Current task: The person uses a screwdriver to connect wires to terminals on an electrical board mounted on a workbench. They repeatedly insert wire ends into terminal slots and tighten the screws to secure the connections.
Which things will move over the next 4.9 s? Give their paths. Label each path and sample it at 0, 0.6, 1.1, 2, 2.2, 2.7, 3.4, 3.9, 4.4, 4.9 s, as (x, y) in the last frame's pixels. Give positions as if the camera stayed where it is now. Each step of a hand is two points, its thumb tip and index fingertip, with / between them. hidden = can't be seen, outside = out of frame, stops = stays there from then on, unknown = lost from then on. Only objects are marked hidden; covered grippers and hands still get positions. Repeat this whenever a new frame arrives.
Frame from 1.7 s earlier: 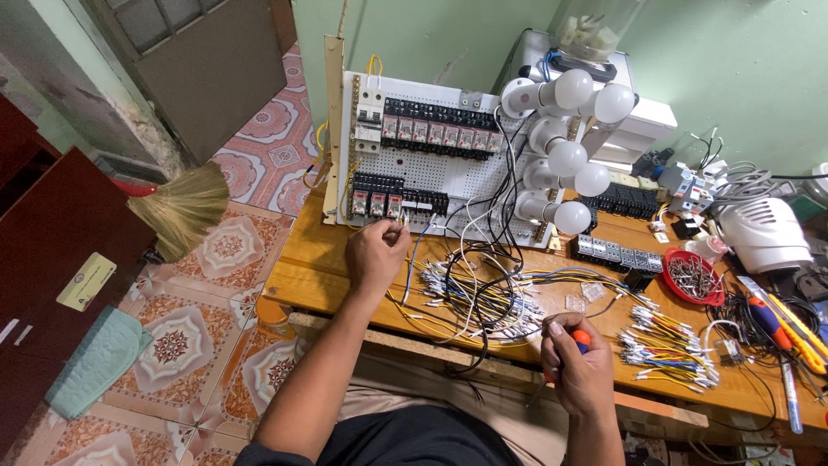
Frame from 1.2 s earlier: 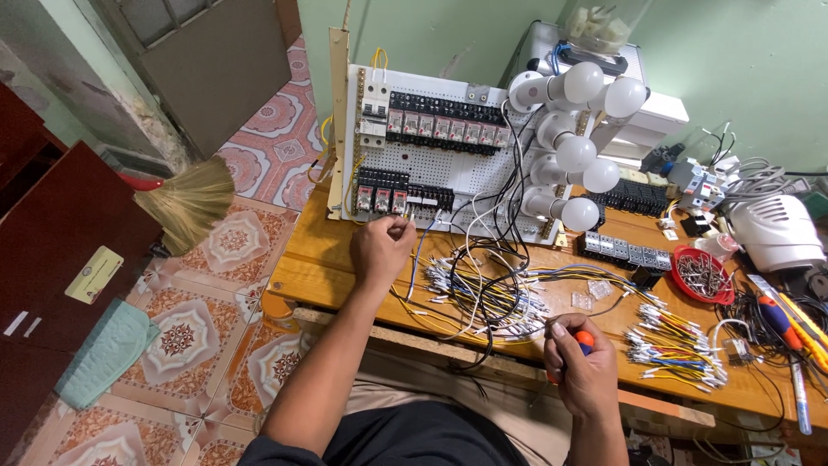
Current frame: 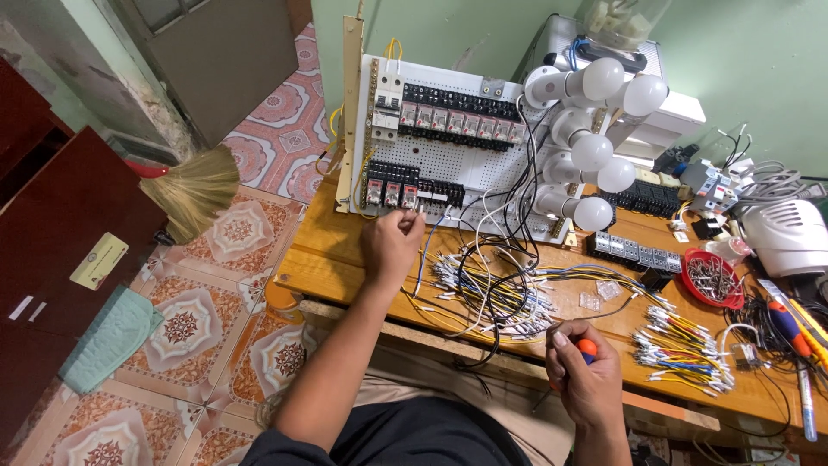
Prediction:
orange and blue screwdriver: (573, 361) (568, 363) (571, 369) (556, 376) (555, 380) (556, 386) (524, 316) (435, 223) (429, 218) hidden
right hand: (557, 336)/(559, 342) (551, 338)/(551, 343) (551, 344)/(553, 350) (533, 357)/(536, 355) (534, 360)/(536, 356) (532, 362)/(534, 363) (513, 338)/(521, 307) (427, 226)/(427, 220) (422, 221)/(422, 215) (410, 238)/(407, 230)

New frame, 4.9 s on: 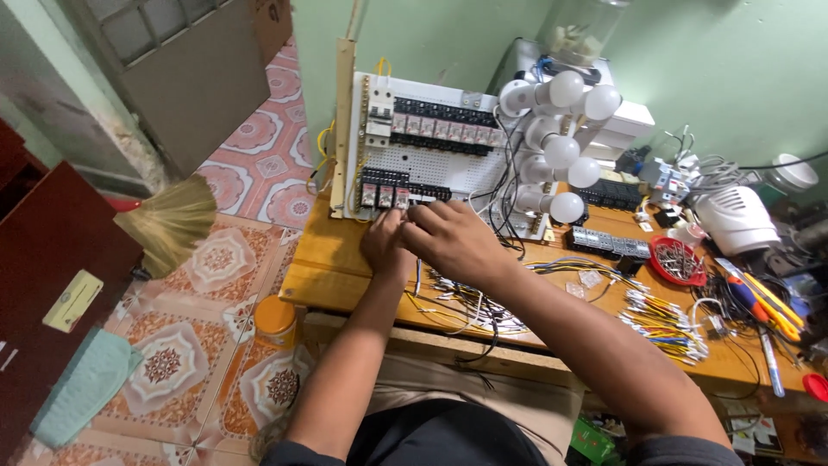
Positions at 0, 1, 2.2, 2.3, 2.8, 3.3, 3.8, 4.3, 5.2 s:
orange and blue screwdriver: hidden hidden (423, 213) (420, 211) (444, 216) (510, 228) (447, 199) (430, 209) (423, 212)
left hand: (405, 225)/(403, 222) (407, 216)/(404, 227) (404, 222)/(404, 223) (403, 220)/(405, 224) (412, 215)/(409, 217) (416, 231)/(421, 225) (421, 222)/(420, 219) (420, 228)/(417, 226) (418, 226)/(417, 228)
right hand: (411, 239)/(408, 232) (424, 223)/(423, 218) (414, 232)/(421, 221) (425, 235)/(425, 224) (432, 226)/(444, 212) (514, 231)/(526, 222) (444, 210)/(449, 198) (432, 222)/(430, 208) (435, 211)/(413, 201)

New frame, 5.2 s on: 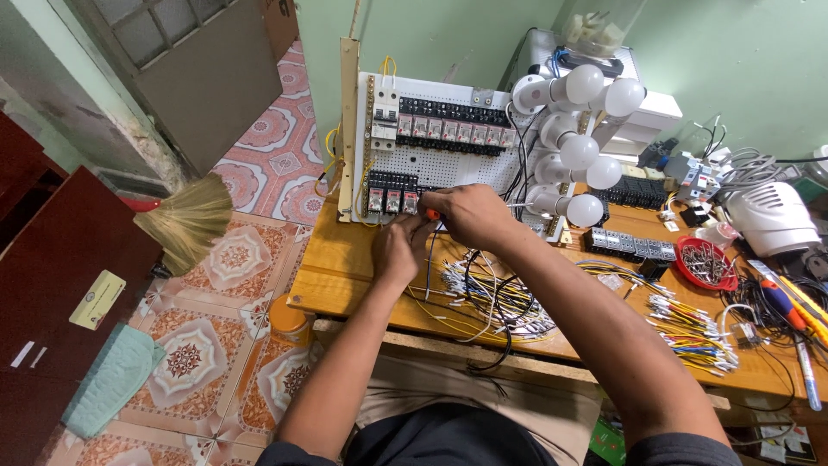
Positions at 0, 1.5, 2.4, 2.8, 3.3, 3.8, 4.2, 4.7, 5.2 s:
orange and blue screwdriver: (432, 215) (455, 188) (449, 207) (445, 220) (431, 218) hidden hidden hidden hidden
left hand: (427, 228)/(427, 231) (419, 219)/(416, 217) (421, 228)/(421, 232) (419, 226)/(419, 231) (423, 228)/(420, 228) (418, 231)/(415, 222) (415, 233)/(412, 224) (417, 228)/(413, 232) (414, 226)/(411, 231)
right hand: (444, 214)/(421, 204) (451, 190)/(450, 172) (445, 221)/(445, 201) (438, 230)/(438, 213) (433, 240)/(432, 237) (427, 241)/(419, 232) (425, 234)/(426, 229) (429, 229)/(423, 225) (433, 231)/(428, 227)

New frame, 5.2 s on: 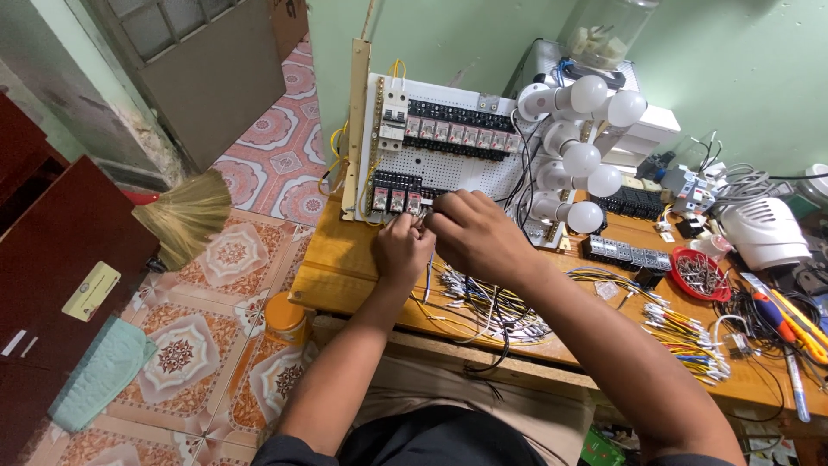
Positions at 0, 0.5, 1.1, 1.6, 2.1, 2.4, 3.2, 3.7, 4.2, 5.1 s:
orange and blue screwdriver: hidden (479, 220) (556, 324) (644, 367) (636, 377) (630, 381) (619, 382) (612, 385) (608, 384) (606, 389)
right hand: (440, 233)/(436, 228) (485, 235)/(477, 234) (565, 340)/(576, 341) (666, 367)/(679, 371) (655, 376)/(669, 378) (650, 379)/(669, 382) (638, 380)/(654, 381) (629, 383)/(644, 384) (626, 386)/(642, 384) (623, 387)/(635, 386)

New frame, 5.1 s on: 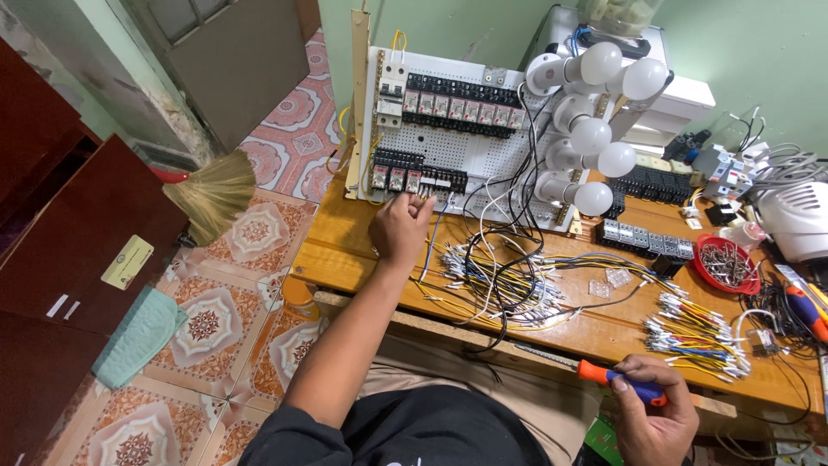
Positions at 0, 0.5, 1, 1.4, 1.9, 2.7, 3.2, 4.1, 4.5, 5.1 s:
orange and blue screwdriver: (600, 375) (597, 376) (589, 374) (586, 374) (587, 374) (585, 374) (632, 373) (731, 317) (734, 315) (743, 302)
right hand: (617, 375)/(631, 374) (612, 376)/(623, 379) (602, 375)/(613, 378) (602, 376)/(612, 379) (602, 374)/(613, 378) (599, 375)/(609, 378) (644, 369)/(661, 369) (721, 322)/(711, 302) (724, 322)/(719, 304) (727, 309)/(729, 297)

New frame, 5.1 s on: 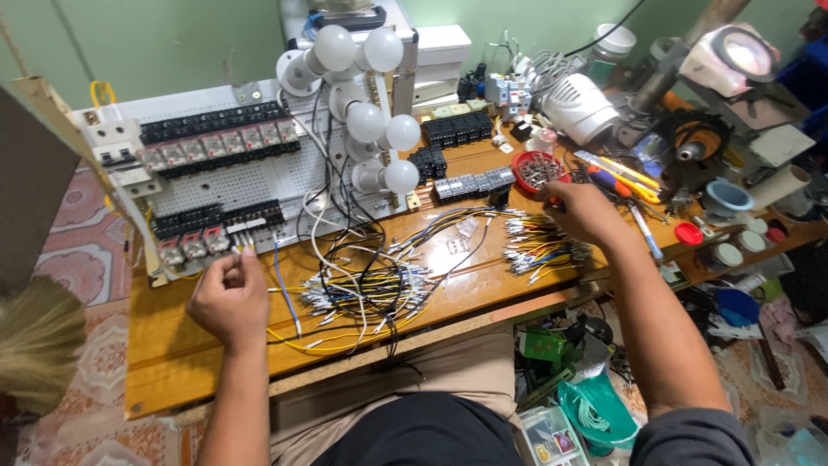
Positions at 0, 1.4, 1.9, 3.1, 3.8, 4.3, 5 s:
orange and blue screwdriver: (552, 201) (273, 249) (229, 246) hidden hidden hidden (467, 234)
long yellow wire: (285, 342) (257, 342) stops
left hand: (245, 252)/(243, 262) (251, 249)/(226, 204) (250, 245)/(227, 211) (236, 238)/(228, 211) (225, 233)/(226, 211) (228, 237)/(230, 214) (265, 251)/(233, 217)
right hand: (545, 212)/(543, 202) (270, 265)/(257, 246) (230, 257)/(228, 248) (222, 284)/(205, 277) (224, 278)/(206, 270) (219, 278)/(204, 261) (484, 227)/(480, 229)

